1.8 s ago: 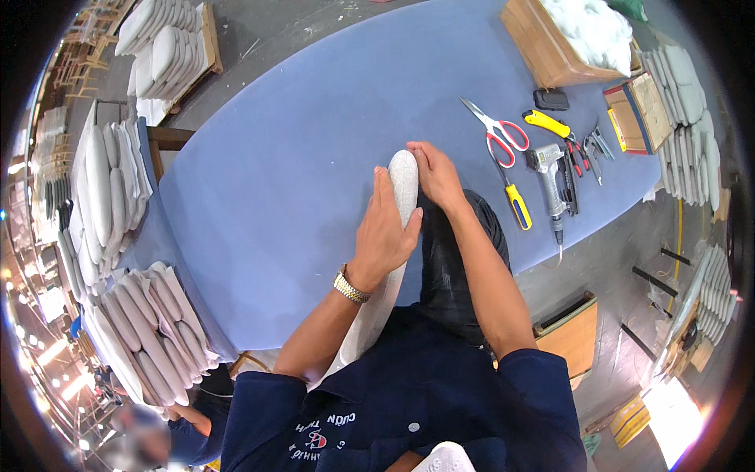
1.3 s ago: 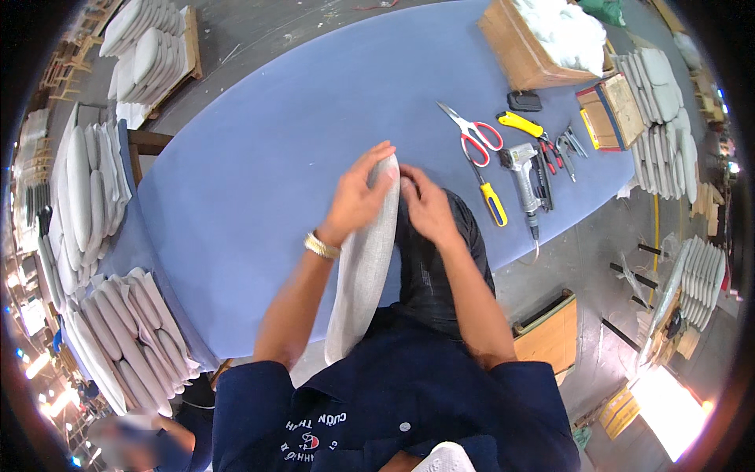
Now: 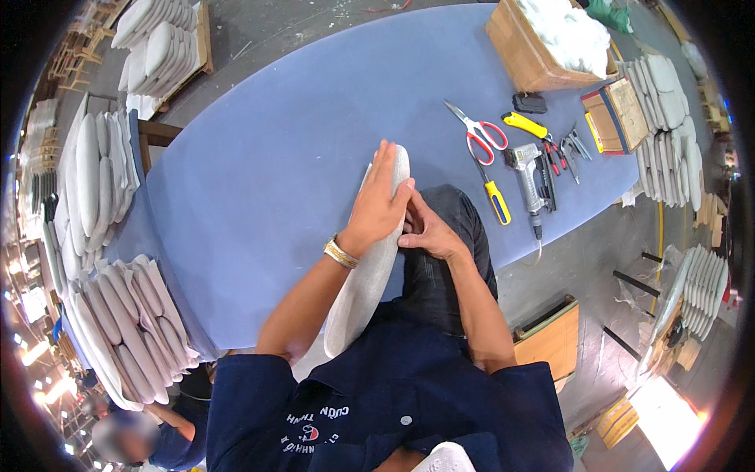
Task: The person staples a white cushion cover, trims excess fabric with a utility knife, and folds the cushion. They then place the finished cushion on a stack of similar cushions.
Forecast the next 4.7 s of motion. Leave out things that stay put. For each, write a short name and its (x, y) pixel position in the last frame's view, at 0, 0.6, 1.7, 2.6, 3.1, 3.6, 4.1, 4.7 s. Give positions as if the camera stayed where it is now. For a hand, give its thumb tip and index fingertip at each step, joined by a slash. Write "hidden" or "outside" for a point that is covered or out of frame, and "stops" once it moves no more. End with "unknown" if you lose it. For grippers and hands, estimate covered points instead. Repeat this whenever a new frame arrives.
white fabric-covered cushion: (375, 260) (372, 266) (372, 250) (369, 248) (376, 258) (384, 252) (343, 248) (304, 268)
left hand: (409, 185)/(380, 143) (403, 198)/(372, 162) (416, 178)/(408, 144) (381, 143)/(382, 134) (405, 193)/(376, 151) (401, 275)/(381, 221) (319, 300)/(311, 252) (333, 282)/(309, 247)
right hand: (396, 247)/(401, 182) (421, 210)/(401, 182) (426, 192)/(399, 179) (431, 188)/(399, 177) (427, 186)/(399, 174) (423, 209)/(420, 190) (430, 214)/(426, 199) (389, 255)/(349, 212)

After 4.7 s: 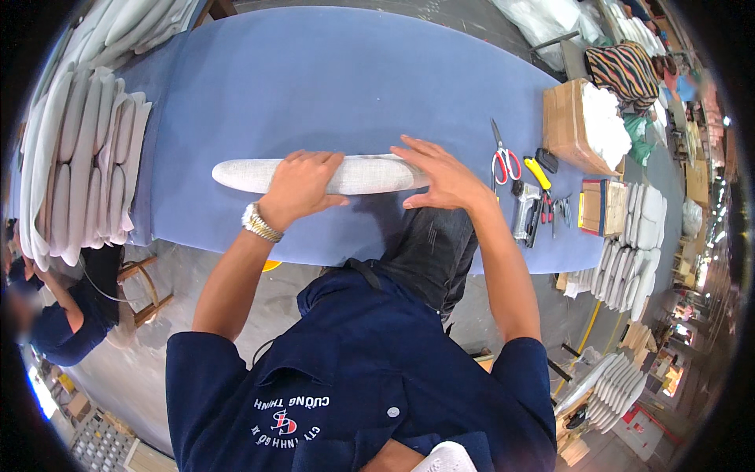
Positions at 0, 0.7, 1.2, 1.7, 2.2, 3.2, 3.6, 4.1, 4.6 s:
white fabric-covered cushion: (324, 175) (324, 163) (325, 176) (325, 170) (339, 173) (355, 207) (364, 202) (369, 206) (362, 210)
left hand: (344, 203)/(343, 158) (372, 181)/(346, 153) (368, 204)/(349, 164) (369, 193)/(349, 156) (363, 198)/(356, 154) (414, 223)/(430, 179) (425, 210)/(441, 175) (423, 212)/(430, 166) (427, 207)/(421, 161)
right hand: (409, 202)/(397, 148) (391, 178)/(412, 133) (407, 197)/(402, 156) (399, 183)/(412, 140) (432, 183)/(444, 168) (456, 174)/(444, 173) stops

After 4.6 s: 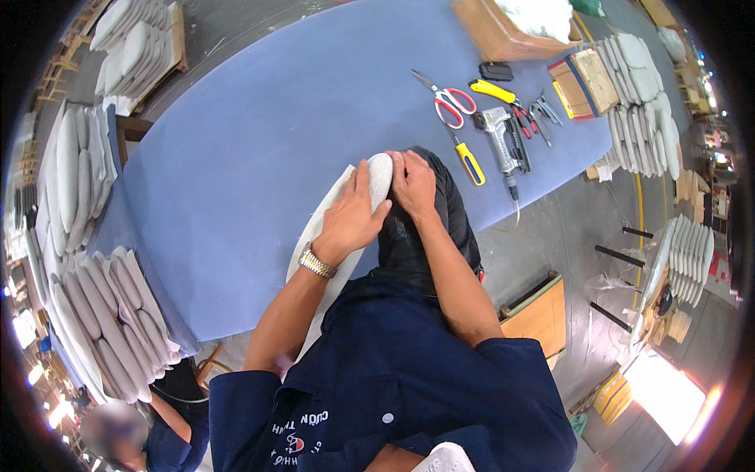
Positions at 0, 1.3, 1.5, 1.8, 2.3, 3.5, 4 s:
white fabric-covered cushion: (330, 242) (354, 232) (358, 231) (359, 226) (361, 225) (361, 223) (357, 218)
yellow-handled screwdriver: (462, 152) (462, 152) (462, 152) (462, 152) (462, 152) (393, 55) (391, 52)
left hand: (385, 204)/(357, 163) (378, 205)/(347, 158) (398, 181)/(364, 143) (408, 124)/(399, 119) (435, 97)/(406, 137) (414, 182)/(384, 142) (412, 175)/(382, 136)
right hand: (395, 153)/(386, 154) (389, 161)/(391, 139) (397, 161)/(397, 141) (400, 160)/(398, 147) (400, 165)/(397, 150) (370, 80)/(379, 77) (374, 64)/(374, 63)

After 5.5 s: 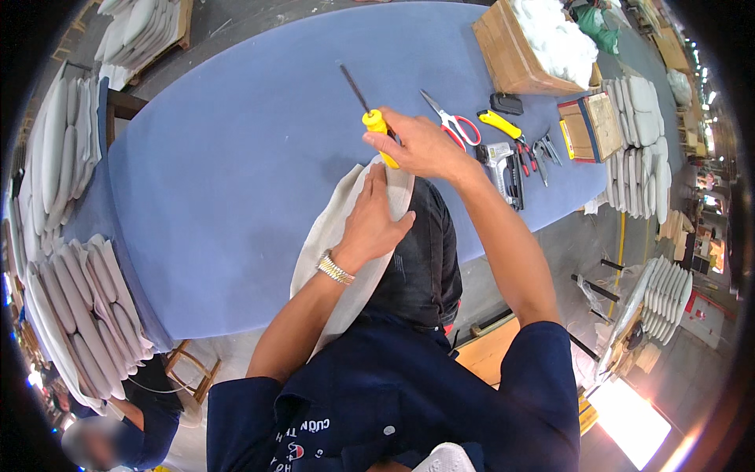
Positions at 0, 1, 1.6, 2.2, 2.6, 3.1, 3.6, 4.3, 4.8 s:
white fabric-covered cushion: (348, 248) (324, 231) (315, 230) (327, 234) (333, 227) (334, 254) (343, 244) (328, 247) (327, 250)
yellow-handled screwdriver: (374, 122) (457, 165) stops
left hand: (408, 212)/(375, 162) (308, 271)/(282, 228) (291, 297)/(259, 262) (302, 304)/(279, 278) (310, 305)/(284, 277) (335, 313)/(304, 284) (322, 324)/(293, 302) (338, 337)/(301, 310) (371, 331)/(297, 290)
right hand: (372, 119)/(382, 113) (448, 216)/(455, 213) (445, 202)/(445, 206) (445, 212)/(444, 217) (449, 213)/(449, 217) (468, 218)/(464, 231) (411, 119)/(406, 111) (350, 97)/(348, 107) (403, 150)/(382, 116)

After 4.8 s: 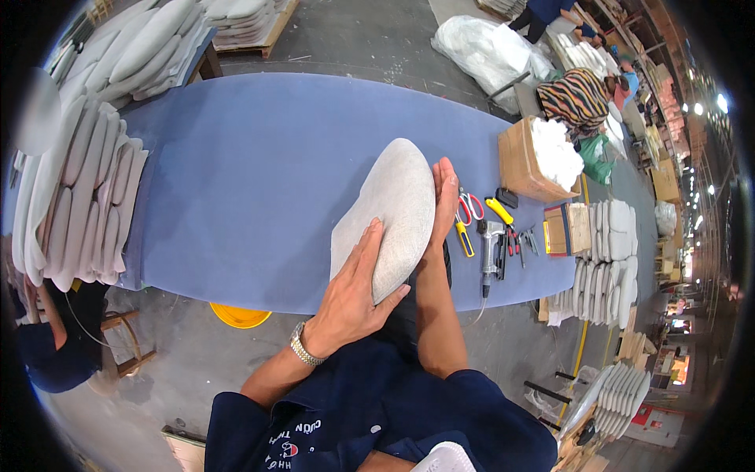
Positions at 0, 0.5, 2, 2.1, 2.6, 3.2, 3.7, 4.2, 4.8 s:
white fabric-covered cushion: (387, 221) (386, 207) (372, 201) (361, 209) (311, 229) (309, 254) (311, 263) (315, 264) (310, 278)
left hand: (403, 289)/(375, 221) (379, 282)/(351, 216) (372, 258)/(348, 194) (356, 270)/(337, 208) (256, 285)/(243, 256) (245, 284)/(245, 252) (243, 284)/(245, 252) (243, 279)/(243, 256) (315, 293)/(313, 273)
right hand: (455, 177)/(441, 160) (393, 218)/(369, 214) (413, 157)/(386, 158) (411, 157)/(387, 162) (384, 167)/(379, 174) (399, 214)/(395, 220) (408, 242)/(399, 247) (411, 246)/(398, 252) (394, 240)/(376, 248)

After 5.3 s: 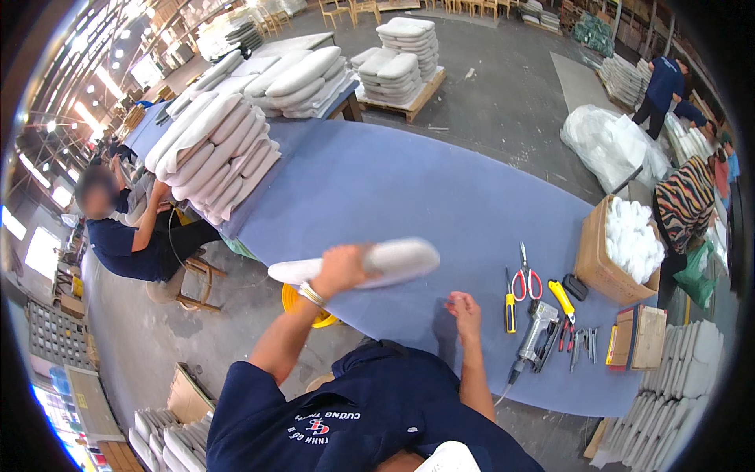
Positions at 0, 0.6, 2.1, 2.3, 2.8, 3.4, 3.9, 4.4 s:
white fabric-covered cushion: (356, 264) (380, 231) (410, 311) (414, 316) (410, 292) (414, 295) (416, 269) (399, 257)
left hand: (376, 276)/(370, 248) (300, 226)/(321, 219) (294, 292)/(317, 281) (308, 297)/(327, 286) (327, 281)/(331, 282) (337, 305)/(345, 314) (338, 283)/(357, 287) (338, 302)/(334, 287)
right hand: (458, 295)/(452, 294) (499, 293)/(477, 281) (538, 280)/(512, 267) (539, 289)/(517, 275) (488, 267)/(491, 259) (495, 294)/(494, 294) (466, 276)/(450, 277) (409, 265)/(404, 261)

